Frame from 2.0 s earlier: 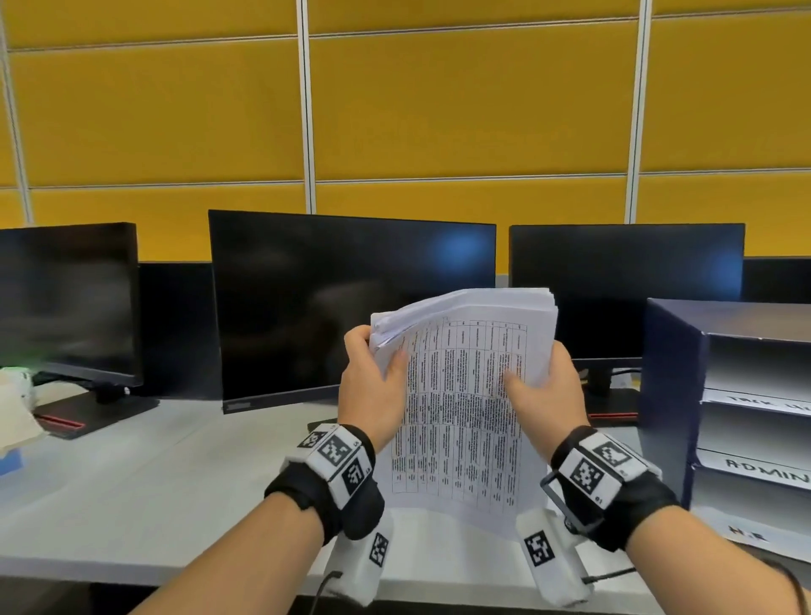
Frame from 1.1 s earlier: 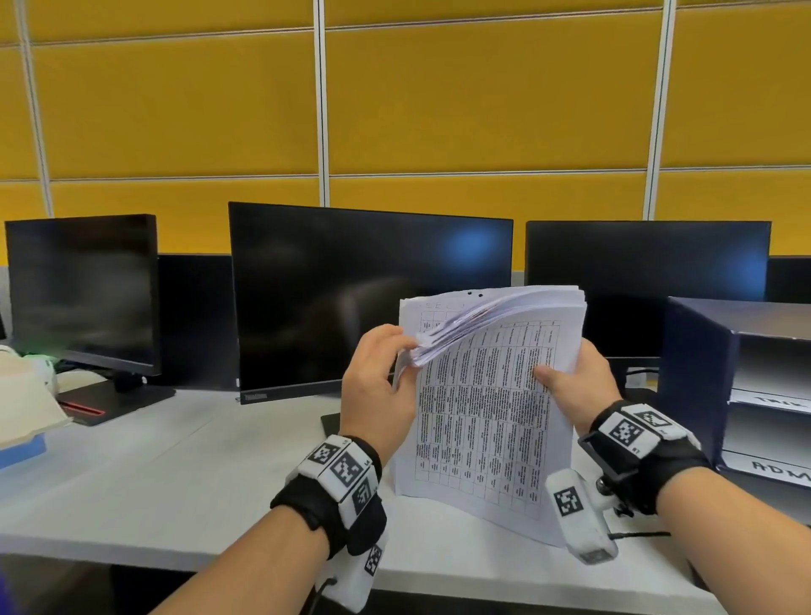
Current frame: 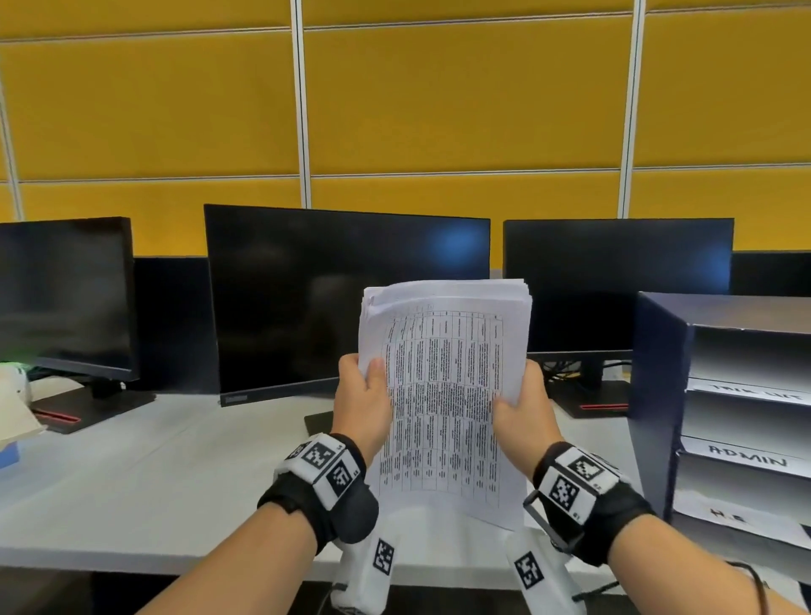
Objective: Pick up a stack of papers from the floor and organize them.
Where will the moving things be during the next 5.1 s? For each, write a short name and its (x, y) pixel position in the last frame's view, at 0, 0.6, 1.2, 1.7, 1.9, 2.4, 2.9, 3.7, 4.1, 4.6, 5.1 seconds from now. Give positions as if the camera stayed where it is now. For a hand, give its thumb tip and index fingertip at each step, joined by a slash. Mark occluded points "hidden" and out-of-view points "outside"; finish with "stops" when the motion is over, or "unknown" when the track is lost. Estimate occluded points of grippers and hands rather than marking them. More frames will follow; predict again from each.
left hand: (374, 352)/(374, 353) (374, 393)/(373, 386) (456, 390)/(449, 372) (699, 567)/(662, 545) outside outside outside (719, 561)/(656, 505) outside/(670, 605) (703, 581)/(685, 596) (731, 612)/outside
right hand: (501, 400)/(500, 360) (503, 424)/(501, 385) (719, 441)/(696, 387) outside outside outside outside outside outside outside outside

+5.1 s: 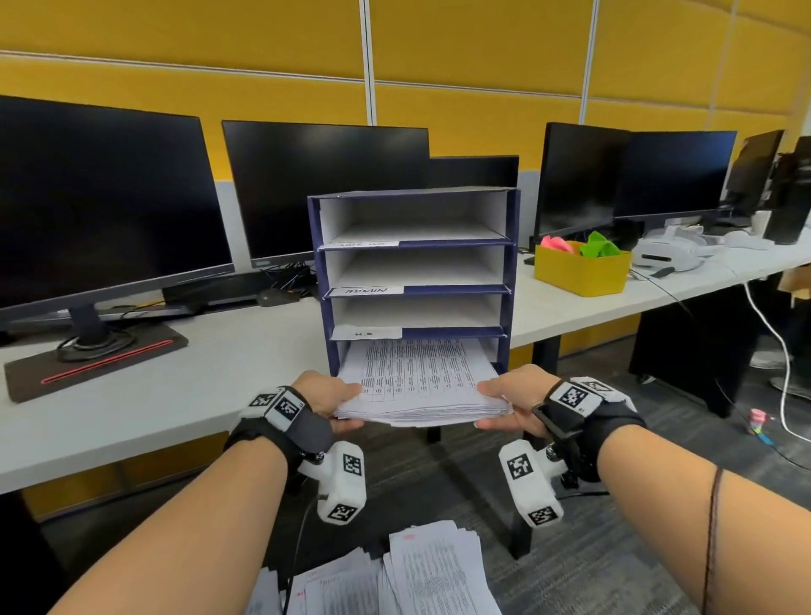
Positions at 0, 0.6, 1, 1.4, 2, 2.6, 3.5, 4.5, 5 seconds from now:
left hand: (361, 390)/(356, 399) (358, 390)/(341, 391) (362, 379)/(343, 382) (353, 382)/(344, 389) (347, 406)/(347, 405) (354, 408)/(359, 396) (363, 374)/(350, 367) (350, 382)/(349, 374) (349, 363)/(349, 359)
right hand: (477, 393)/(479, 388) (472, 404)/(481, 402) (477, 396)/(481, 392) (483, 384)/(496, 396) (491, 401)/(489, 398) (469, 399)/(479, 397) (468, 401)/(483, 388) (478, 382)/(493, 374) (481, 380)/(482, 385)

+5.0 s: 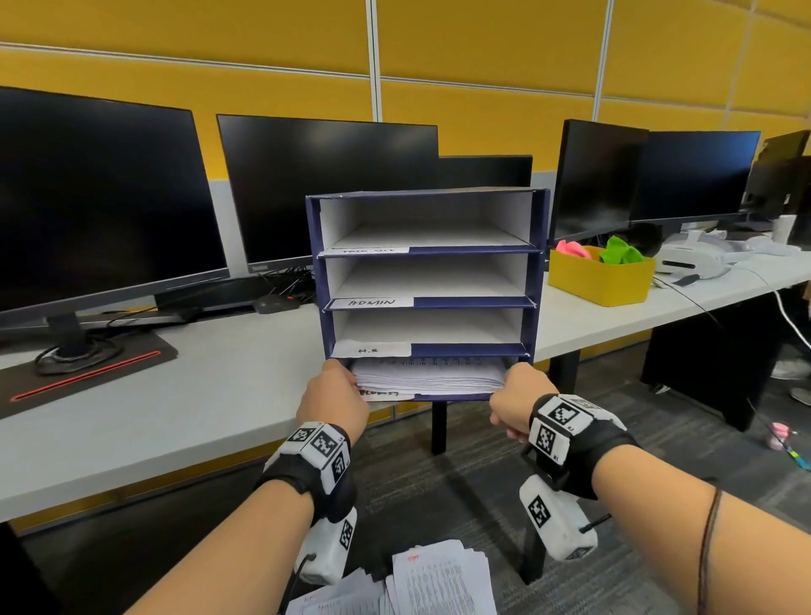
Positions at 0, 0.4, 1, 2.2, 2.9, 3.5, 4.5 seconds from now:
left hand: (351, 382)/(352, 377) (349, 409)/(367, 381) (362, 401)/(350, 371) (339, 411)/(348, 377) (309, 448)/(329, 404) (367, 396)/(359, 380) (207, 491)/(239, 479)
right hand: (499, 403)/(500, 409) (498, 390)/(494, 410) (503, 408)/(514, 370) (501, 411)/(501, 372) (487, 408)/(489, 382) (496, 393)/(495, 374) (409, 436)/(393, 430)

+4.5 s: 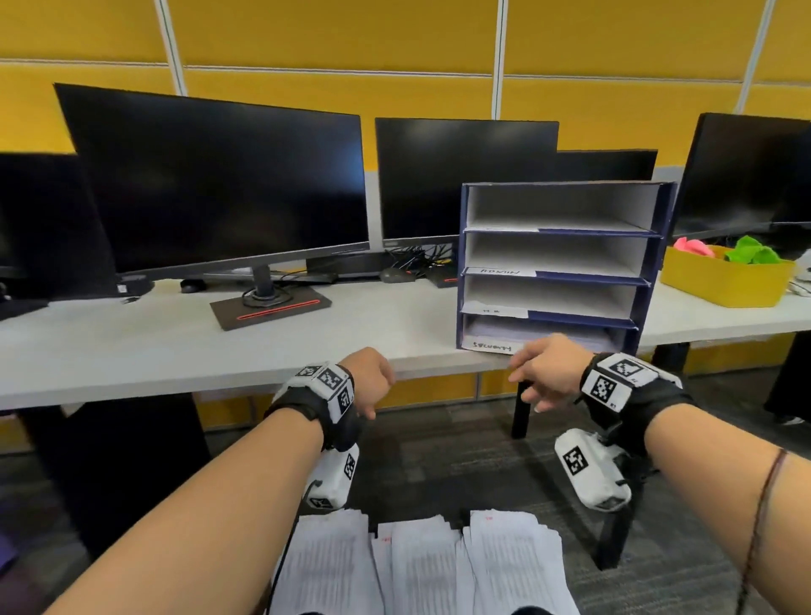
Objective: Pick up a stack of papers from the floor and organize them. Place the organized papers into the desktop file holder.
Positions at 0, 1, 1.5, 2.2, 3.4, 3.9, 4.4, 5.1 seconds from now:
left hand: (380, 385)/(396, 384) (231, 581)/(228, 574) (269, 603)/(254, 597) (298, 608)/(259, 614) outside (295, 610)/outside (266, 601)/(253, 591) (173, 541)/(174, 518)
right hand: (524, 375)/(511, 369) (339, 543)/(340, 546) (335, 581)/(356, 574) (327, 598)/(361, 598) (311, 605)/(339, 604) (322, 610)/(339, 610) (311, 595)/(316, 600) (256, 483)/(275, 496)

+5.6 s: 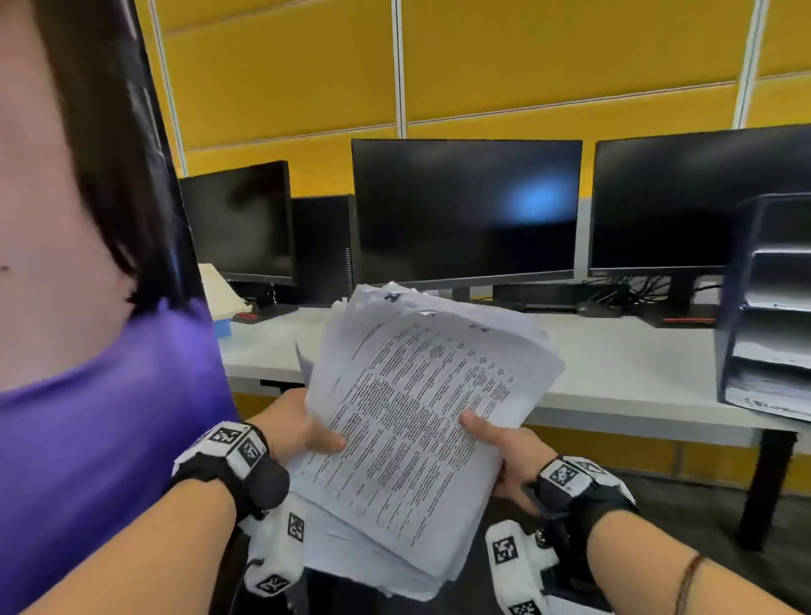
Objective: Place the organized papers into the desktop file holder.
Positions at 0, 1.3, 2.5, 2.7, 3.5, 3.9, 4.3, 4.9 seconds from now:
left hand: (347, 450)/(353, 417) (473, 280)/(452, 256) (499, 209)/(491, 218) (508, 214)/(481, 209) (501, 195)/(479, 194) (519, 201)/(478, 185) (516, 208)/(479, 172) (507, 205)/(499, 212)
right hand: (458, 420)/(460, 417) (554, 236)/(572, 227) (573, 235)/(582, 216) (583, 235)/(602, 208) (580, 216)/(602, 165) (588, 221)/(629, 146) (587, 204)/(593, 167) (577, 223)/(583, 211)

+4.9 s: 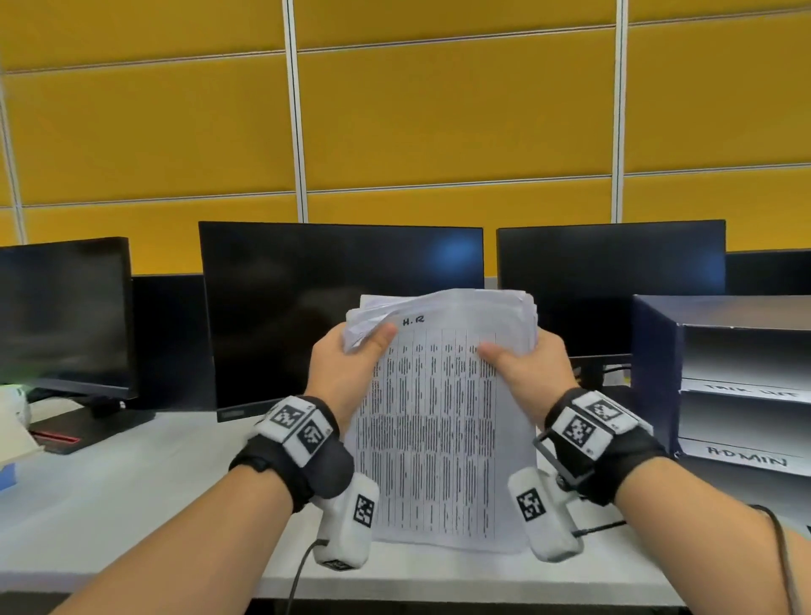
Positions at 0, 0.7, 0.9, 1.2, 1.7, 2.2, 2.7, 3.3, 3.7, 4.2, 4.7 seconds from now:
left hand: (392, 323)/(385, 326) (366, 367)/(355, 369) (351, 390)/(353, 387) (339, 400)/(350, 409) (380, 440)/(362, 388) (388, 347)/(392, 354) (372, 332)/(384, 345) (382, 357)/(382, 364) (389, 339)/(394, 365) (383, 350)/(385, 367) (368, 327)/(374, 346)
right hand: (479, 344)/(485, 329) (469, 373)/(481, 361) (472, 373)/(480, 362) (475, 372)/(477, 362) (479, 374)/(479, 366) (461, 365)/(463, 349) (482, 382)/(497, 354) (486, 399)/(505, 367) (490, 398)/(499, 363) (494, 381)/(514, 353) (490, 374)/(506, 344)

